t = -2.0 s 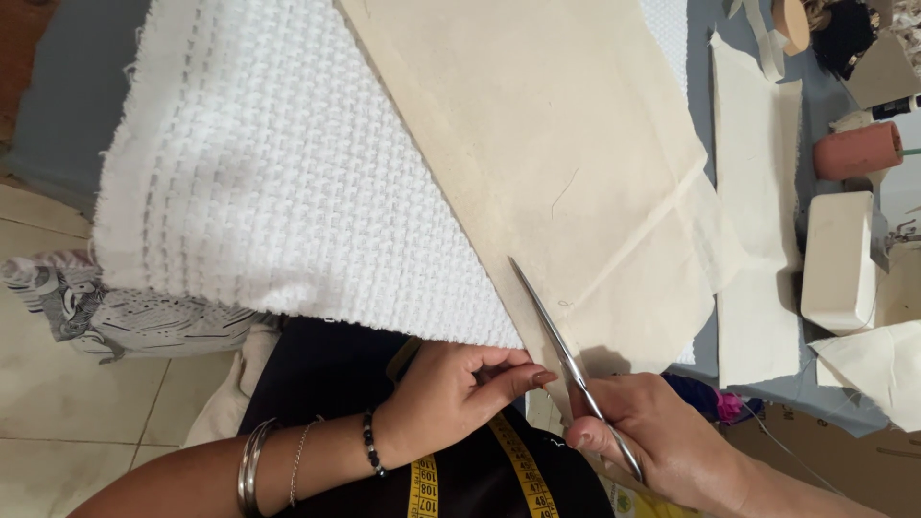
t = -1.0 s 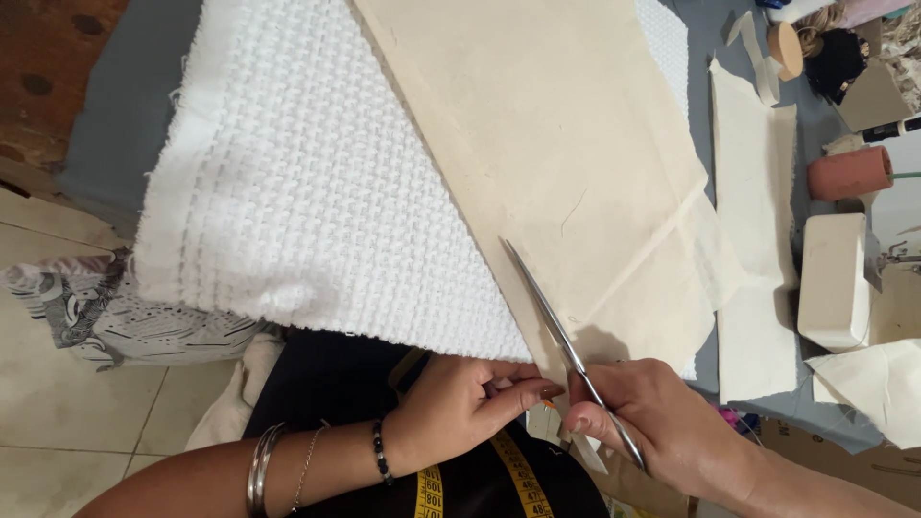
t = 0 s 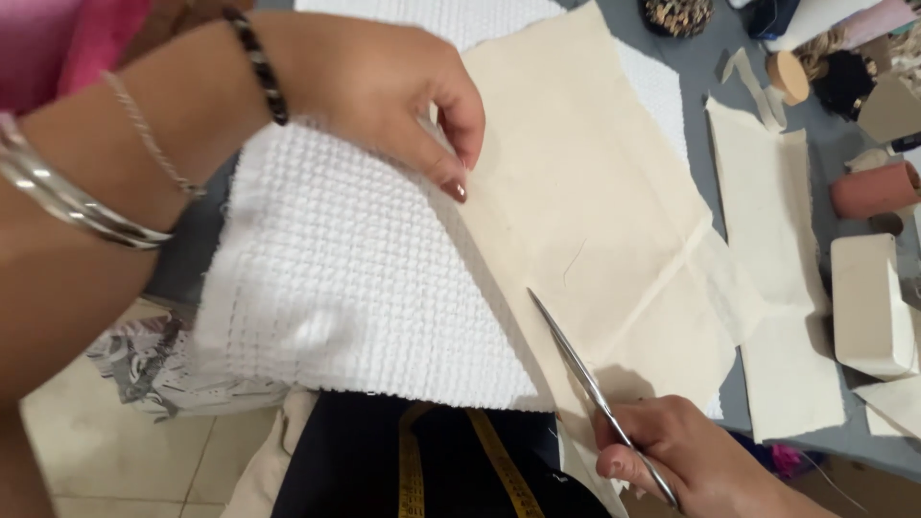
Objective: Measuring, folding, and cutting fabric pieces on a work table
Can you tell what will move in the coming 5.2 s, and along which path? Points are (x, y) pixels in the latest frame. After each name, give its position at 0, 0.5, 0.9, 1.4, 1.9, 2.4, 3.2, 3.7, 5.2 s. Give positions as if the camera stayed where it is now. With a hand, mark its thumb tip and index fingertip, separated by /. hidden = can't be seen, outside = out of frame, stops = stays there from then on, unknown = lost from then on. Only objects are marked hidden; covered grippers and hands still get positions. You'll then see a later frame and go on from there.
silver metal scissors: (591, 388) (588, 374) (585, 368) (575, 346) (570, 341) (547, 308) (547, 283) (544, 274) (526, 227)
large cream fabric piece: (590, 223) (572, 213) (565, 210) (565, 211) (569, 212) (569, 212) (577, 217) (575, 219) (585, 224)
thin cream fabric strip: (597, 479) (597, 479) (597, 479) (597, 479) (597, 479) (597, 479) (543, 321) (535, 308) (525, 265)
left hand: (464, 191)/(446, 188) (482, 172)/(455, 174) (478, 167)/(446, 175) (478, 168)/(438, 177) (478, 162)/(444, 172) (477, 160)/(443, 173) (445, 162)/(455, 107) (439, 161)/(452, 105) (445, 117)/(447, 107)
right hand: (604, 453)/(625, 475) (589, 438)/(619, 449) (589, 436)/(616, 453) (562, 406)/(606, 419) (559, 401)/(595, 426) (540, 369)/(568, 393) (540, 340)/(571, 374) (536, 332)/(577, 370) (517, 281)/(560, 323)

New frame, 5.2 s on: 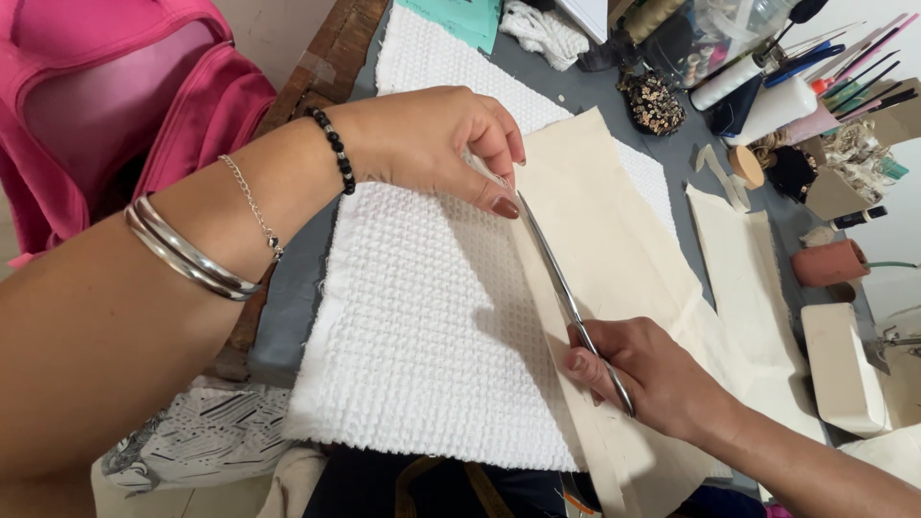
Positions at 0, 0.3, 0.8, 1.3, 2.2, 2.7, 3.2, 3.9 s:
silver metal scissors: (567, 301) (562, 304) (559, 303) (567, 297) (725, 348) (719, 349) (706, 351) (701, 257)
large cream fabric piece: (616, 299) (613, 300) (611, 297) (610, 297) (600, 327) (600, 327) (600, 327) (604, 339)
thin cream fabric strip: (551, 331) (545, 331) (542, 332) (545, 329) (559, 404) (729, 226) hidden hidden
left hand: (513, 215)/(507, 203) (515, 218)/(499, 204) (511, 223)/(496, 201) (506, 224)/(487, 206) (523, 353)/(522, 341) (590, 177)/(605, 201) unknown
right hand: (565, 349)/(599, 386) (558, 358)/(594, 396) (556, 349)/(601, 395) (567, 349)/(600, 392) (705, 380)/(702, 396) (703, 387)/(697, 401) (695, 400)/(702, 399) (708, 272)/(724, 268)

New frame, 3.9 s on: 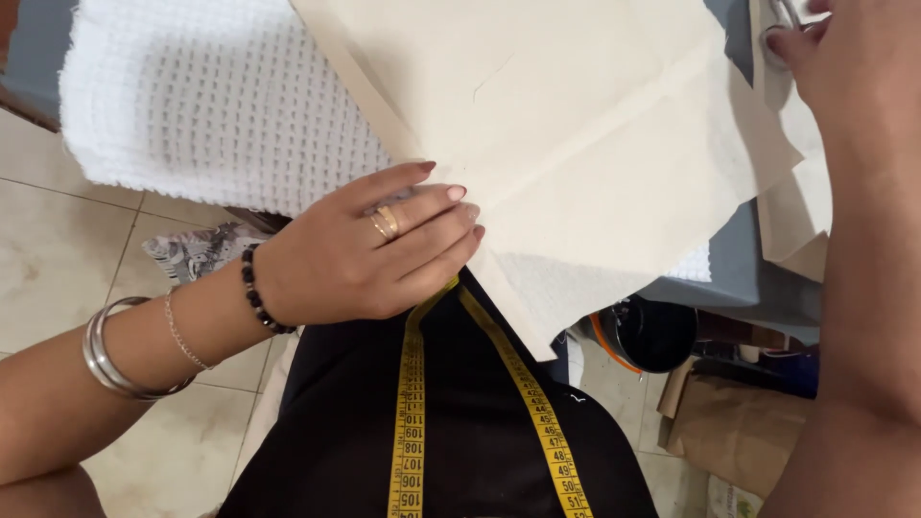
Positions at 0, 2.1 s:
silver metal scissors: (784, 17) outside
large cream fabric piece: (554, 122) outside
left hand: (466, 238)/(474, 237) outside
right hand: (782, 34)/(812, 20) (687, 82)/(688, 82)

